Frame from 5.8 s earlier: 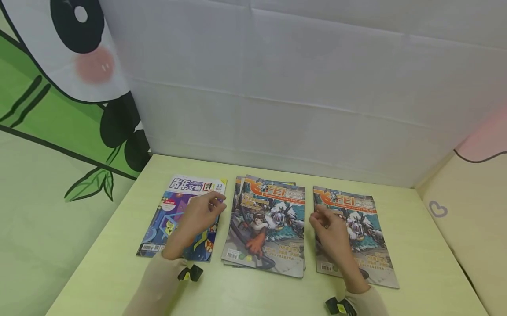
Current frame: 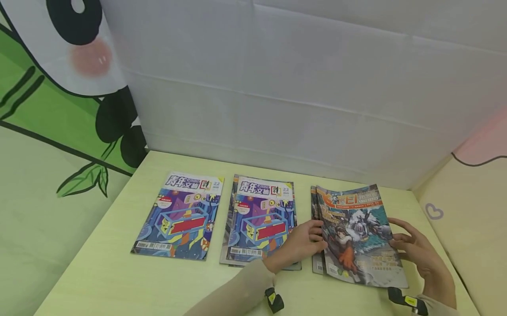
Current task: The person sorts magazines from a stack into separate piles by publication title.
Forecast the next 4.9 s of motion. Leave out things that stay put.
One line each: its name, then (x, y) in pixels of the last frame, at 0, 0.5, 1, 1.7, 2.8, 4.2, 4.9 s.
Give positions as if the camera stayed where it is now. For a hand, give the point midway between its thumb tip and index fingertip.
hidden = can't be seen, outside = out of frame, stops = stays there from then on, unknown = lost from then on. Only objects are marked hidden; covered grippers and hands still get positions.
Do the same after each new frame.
left hand: (318, 232) (317, 236) (316, 237) (308, 233) (258, 210) (228, 201) (230, 208)
right hand: (378, 228) (375, 230) (379, 236) (377, 223) (337, 210) (296, 215) (290, 224)

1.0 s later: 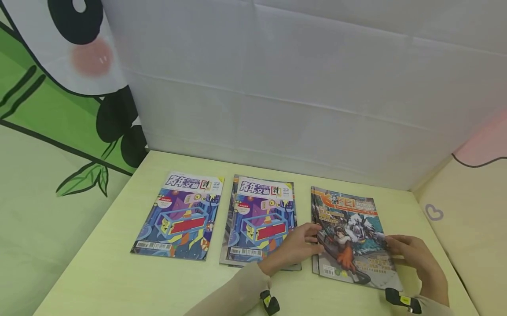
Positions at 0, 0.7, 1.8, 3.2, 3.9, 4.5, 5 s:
left hand: (315, 237) (308, 234) (258, 210) (228, 201) (230, 208) (236, 209) (236, 208)
right hand: (378, 237) (376, 224) (337, 210) (296, 216) (290, 224) stops

